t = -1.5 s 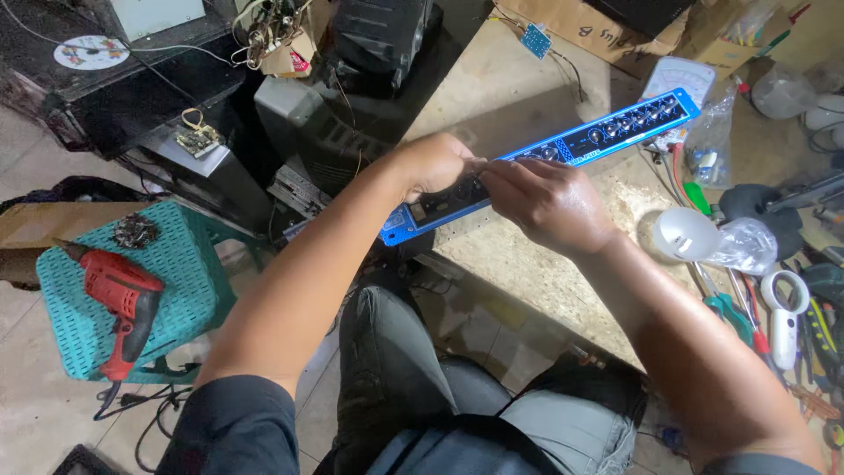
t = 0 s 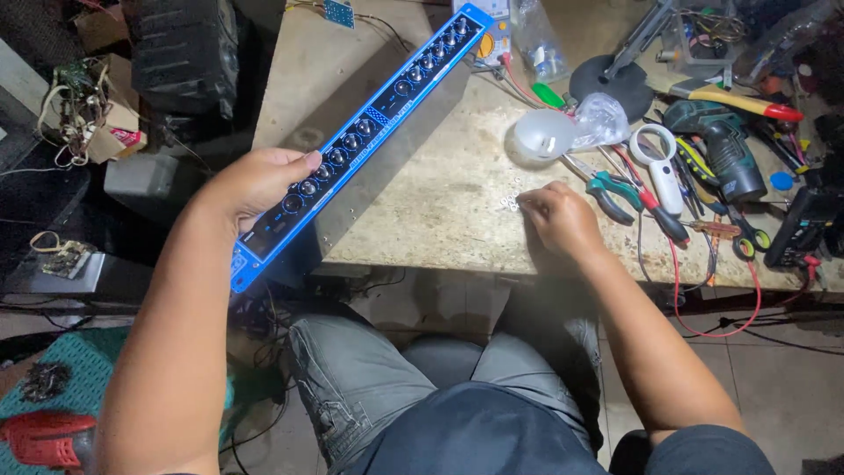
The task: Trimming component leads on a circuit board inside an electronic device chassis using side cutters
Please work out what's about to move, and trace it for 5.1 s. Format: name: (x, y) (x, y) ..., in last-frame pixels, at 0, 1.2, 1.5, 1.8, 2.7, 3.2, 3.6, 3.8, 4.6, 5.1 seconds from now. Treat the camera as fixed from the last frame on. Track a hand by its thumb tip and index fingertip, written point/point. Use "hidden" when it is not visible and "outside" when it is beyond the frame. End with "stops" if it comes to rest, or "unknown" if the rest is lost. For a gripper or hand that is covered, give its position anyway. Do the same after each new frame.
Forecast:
right hand: (526, 209)/(523, 200) (328, 177)/(326, 175) (323, 179)/(323, 179) (324, 184)/(320, 184) (522, 210)/(520, 208) (521, 187)/(524, 187) (526, 201)/(522, 194) (519, 201)/(520, 200) (402, 143)/(399, 145) (341, 165)/(339, 161)

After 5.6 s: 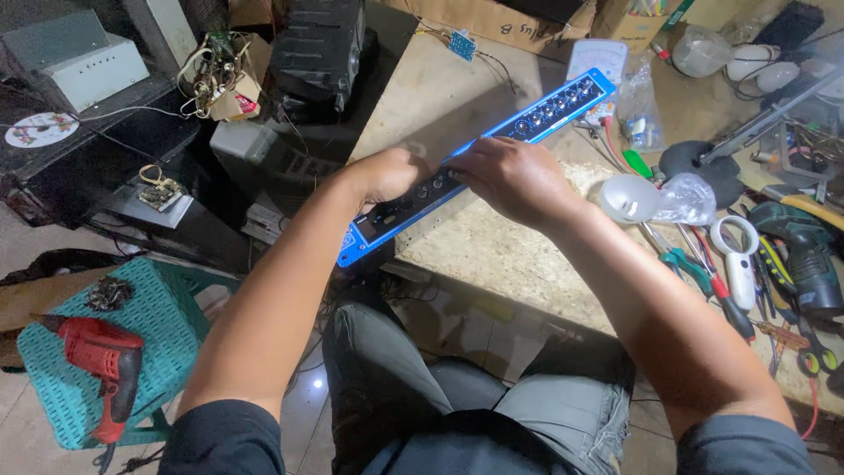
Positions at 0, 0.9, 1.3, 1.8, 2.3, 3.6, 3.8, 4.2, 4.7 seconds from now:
black rack chassis with blue front panel: (475, 149) (473, 164) (470, 160) (476, 160) (472, 159) (473, 161) (476, 164) stops
left hand: (434, 172)/(439, 173) (433, 160)/(435, 175) (422, 158)/(422, 172) (431, 159)/(429, 174) (431, 157)/(428, 172) (433, 163)/(435, 177) stops
right hand: (460, 172)/(456, 166) (602, 256)/(605, 255) (600, 262)/(601, 253) (597, 233)/(598, 229) (477, 161)/(483, 167) (609, 244)/(613, 246) (609, 244)/(611, 242) (612, 240)/(618, 239) (513, 160)/(519, 168)

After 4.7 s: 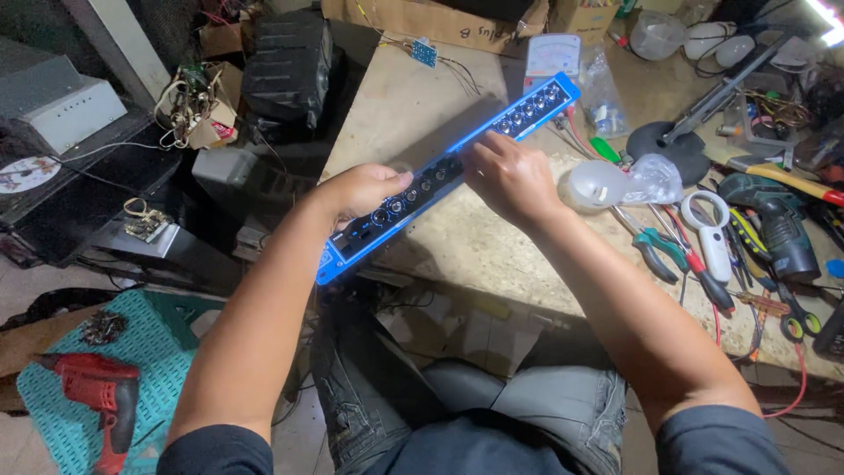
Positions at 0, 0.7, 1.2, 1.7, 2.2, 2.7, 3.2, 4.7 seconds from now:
black rack chassis with blue front panel: (448, 168) (442, 170) (442, 168) (441, 171) (442, 173) (441, 172) (444, 172) (455, 190)
left hand: (399, 173)/(399, 187) (395, 171)/(396, 190) (396, 171)/(396, 188) (398, 170)/(399, 186) (398, 172)/(399, 187) (401, 171)/(401, 187) (409, 179)/(407, 194) (446, 246)/(432, 241)
right hand: (472, 159)/(478, 167) (468, 166)/(460, 167) (464, 165)/(457, 165) (455, 164)/(448, 154) (461, 162)/(459, 151) (461, 172)/(458, 152) (474, 171)/(465, 148) (577, 261)/(576, 254)

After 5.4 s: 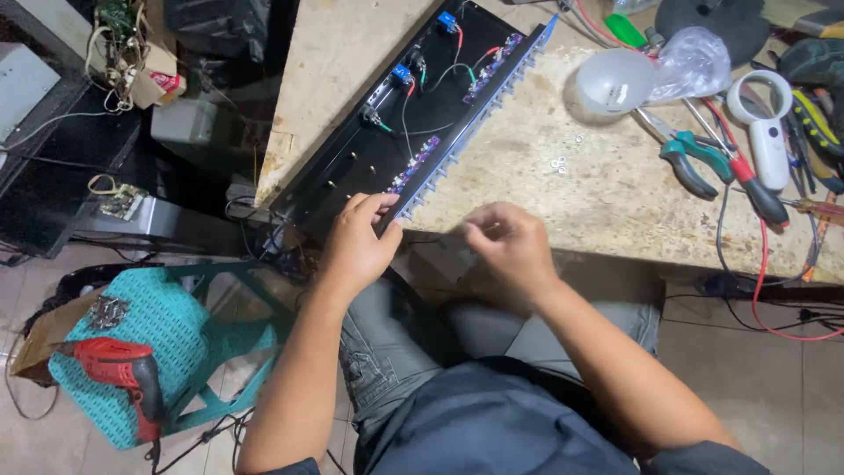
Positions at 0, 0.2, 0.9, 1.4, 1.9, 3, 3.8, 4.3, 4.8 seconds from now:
right hand: (461, 227)/(469, 223) (421, 229)/(421, 220) (409, 225)/(410, 220) (407, 225)/(411, 220) (409, 223)/(409, 217) (416, 239)/(408, 214) (409, 235)/(409, 215) (413, 238)/(414, 214) (558, 175)/(569, 174)

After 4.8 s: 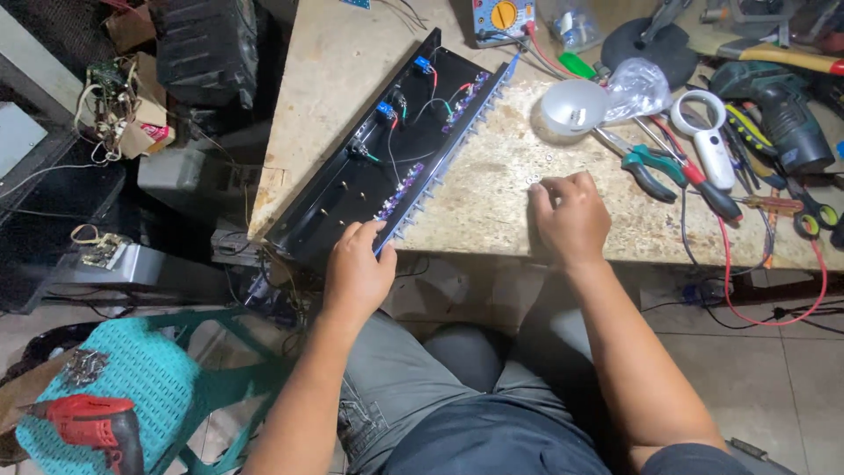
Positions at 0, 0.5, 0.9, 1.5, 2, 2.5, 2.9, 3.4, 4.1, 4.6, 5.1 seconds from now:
right hand: (535, 188)/(544, 187) (474, 213)/(479, 208) (417, 227)/(416, 221) (416, 229)/(419, 227) (412, 229)/(417, 227) (414, 230)/(419, 225) (409, 228)/(413, 221) (410, 229)/(413, 219) (415, 243)/(411, 220) stops

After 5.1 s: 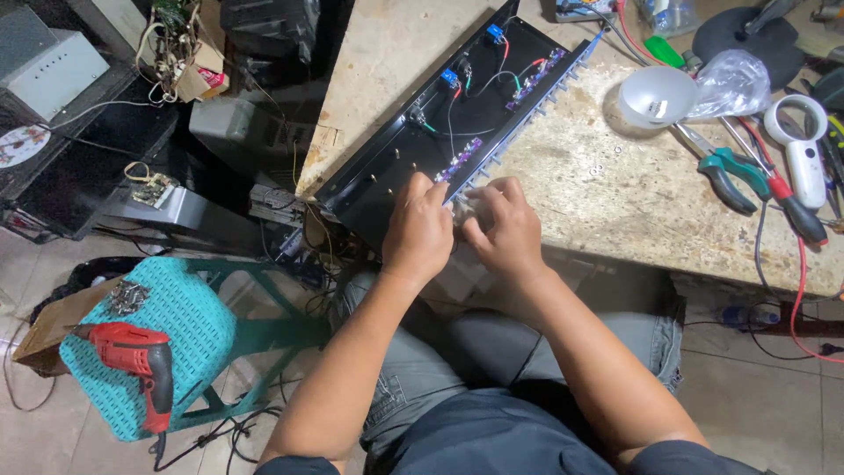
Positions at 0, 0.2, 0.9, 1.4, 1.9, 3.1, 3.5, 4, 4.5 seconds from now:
left hand: (443, 209)/(445, 188) (444, 209)/(445, 188) (444, 209)/(445, 187) (445, 209)/(446, 188) (445, 210)/(446, 187) (461, 192)/(457, 178) stops
right hand: (467, 220)/(467, 196) (467, 220)/(469, 205) (465, 220)/(469, 204) (462, 221)/(467, 196) (465, 221)/(468, 201) (588, 173)/(597, 175) (496, 208)/(496, 200) (484, 196)/(481, 189) (474, 197)/(481, 192)

